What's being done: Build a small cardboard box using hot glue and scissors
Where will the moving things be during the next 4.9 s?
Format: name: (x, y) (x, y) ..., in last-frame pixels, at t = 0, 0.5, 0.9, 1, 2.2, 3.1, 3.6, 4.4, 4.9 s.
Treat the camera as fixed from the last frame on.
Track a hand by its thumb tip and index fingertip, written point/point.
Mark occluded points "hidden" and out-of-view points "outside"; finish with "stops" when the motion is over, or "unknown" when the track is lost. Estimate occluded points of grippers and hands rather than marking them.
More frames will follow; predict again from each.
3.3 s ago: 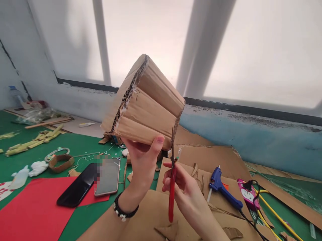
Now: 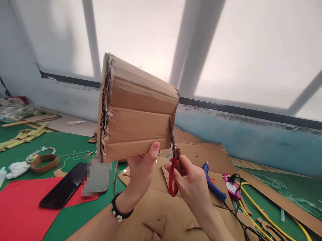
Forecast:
small curved cardboard box: (138, 110) (145, 117) (151, 121) (153, 123) (152, 131) (171, 132) (170, 135) (172, 140) (171, 143)
red and yellow handled scissors: (175, 157) (179, 157) (182, 155) (186, 155) (188, 154) (199, 150) (203, 148) (205, 149) (201, 150)
left hand: (157, 139)/(152, 135) (165, 141)/(147, 130) unknown
right hand: (166, 164)/(170, 169) (170, 160)/(182, 170) (172, 157)/(181, 166) (178, 154)/(186, 164) (184, 154)/(189, 162) (197, 151)/(202, 159) (207, 154)/(209, 157) (210, 154)/(210, 157) (205, 154)/(204, 154)

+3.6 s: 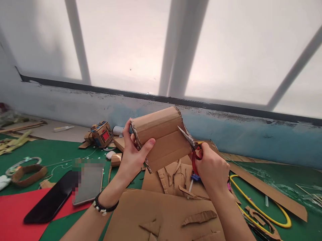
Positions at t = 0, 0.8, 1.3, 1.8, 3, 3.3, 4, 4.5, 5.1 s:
small curved cardboard box: (161, 137) (163, 141) (163, 144) (163, 145) (161, 139) (162, 141) (164, 145) (164, 145) (154, 140)
red and yellow handled scissors: (195, 147) (196, 147) (193, 148) (191, 148) (195, 145) (196, 146) (195, 145) (195, 146) (202, 145)
left hand: (155, 136)/(131, 120) (161, 141)/(136, 122) (159, 140)/(138, 126) (158, 140)/(139, 128) (154, 139)/(134, 128) (156, 141)/(136, 129) (159, 142)/(140, 133) (158, 141)/(139, 130) (143, 132)/(136, 122)
right hand: (198, 151)/(200, 155) (201, 151)/(202, 154) (197, 152)/(196, 152) (195, 154)/(195, 154) (201, 149)/(202, 154) (200, 150)/(202, 152) (202, 152)/(202, 152) (198, 149)/(203, 155) (193, 151)/(207, 151)

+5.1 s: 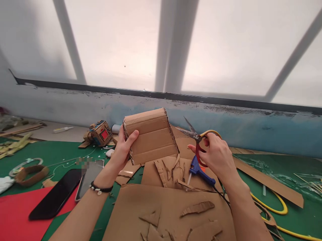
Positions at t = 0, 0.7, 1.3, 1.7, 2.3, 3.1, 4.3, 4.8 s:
small curved cardboard box: (150, 136) (144, 142) (151, 137) (153, 137) (159, 142) (150, 135) (155, 136) (151, 134)
red and yellow handled scissors: (198, 139) (188, 146) (193, 144) (198, 144) (204, 144) (212, 139) (203, 140) (196, 141)
left hand: (138, 129)/(132, 120) (130, 128)/(133, 122) (135, 128)/(130, 118) (138, 134)/(127, 119) (143, 139)/(136, 126) (135, 127)/(130, 118) (137, 139)/(125, 124) (136, 138)/(118, 121)
right hand: (189, 145)/(203, 145) (183, 150)/(195, 150) (190, 148)/(196, 150) (195, 147)/(203, 149) (206, 147)/(208, 144) (199, 145)/(217, 150) (211, 140)/(214, 151) (191, 142)/(205, 150)

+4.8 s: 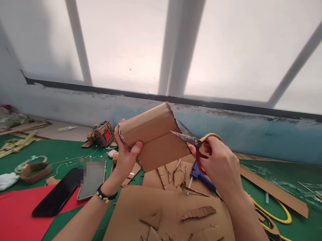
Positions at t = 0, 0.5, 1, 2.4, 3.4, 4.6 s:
small curved cardboard box: (154, 136) (156, 139) (160, 141) (158, 146) (129, 185) (138, 187)
red and yellow handled scissors: (198, 144) (200, 145) (195, 145) (187, 149) (182, 197) (180, 212)
left hand: (140, 139)/(123, 122) (146, 149)/(122, 127) (150, 143)/(132, 129) (150, 140)/(137, 131) (140, 153)/(146, 150) (153, 168)/(156, 162)
right hand: (193, 145)/(208, 153) (209, 145)/(209, 152) (201, 147)/(201, 153) (192, 152)/(194, 156) (182, 199)/(193, 193) (188, 200)/(192, 207)

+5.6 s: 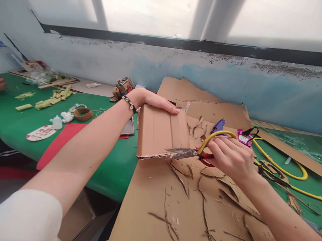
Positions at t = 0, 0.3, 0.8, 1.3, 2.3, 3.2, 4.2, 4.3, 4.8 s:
small curved cardboard box: (162, 132) (162, 130) (165, 131) (168, 131) (163, 142) (161, 147) (152, 120) (154, 119) (157, 116)
red and yellow handled scissors: (196, 153) (196, 153) (196, 153) (196, 151) (211, 151) (205, 136) (193, 126) (189, 127) (187, 135)
left hand: (181, 113)/(179, 115) (181, 115)/(179, 114) (184, 114)/(181, 117) (188, 113)/(183, 115) (139, 139)/(126, 120) (135, 138)/(131, 123) (141, 105)/(133, 95) (144, 104)/(139, 93) (149, 96)/(146, 92)
right hand: (203, 145)/(212, 152) (202, 144)/(211, 153) (205, 144)/(213, 155) (204, 140)/(214, 152) (208, 160)/(219, 165) (189, 137)/(189, 141) (196, 129)/(195, 137) (193, 127)/(193, 133) (189, 116)/(186, 125)

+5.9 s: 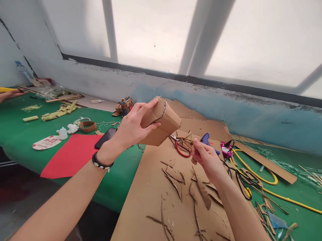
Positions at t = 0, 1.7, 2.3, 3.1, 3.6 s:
small curved cardboard box: (159, 122) (168, 115) (172, 121) (175, 123) (174, 123)
blue hot glue gun: (207, 142) hidden (189, 148) stops
left hand: (158, 122)/(157, 99) (167, 126)/(158, 123) (170, 131)/(161, 128) stops

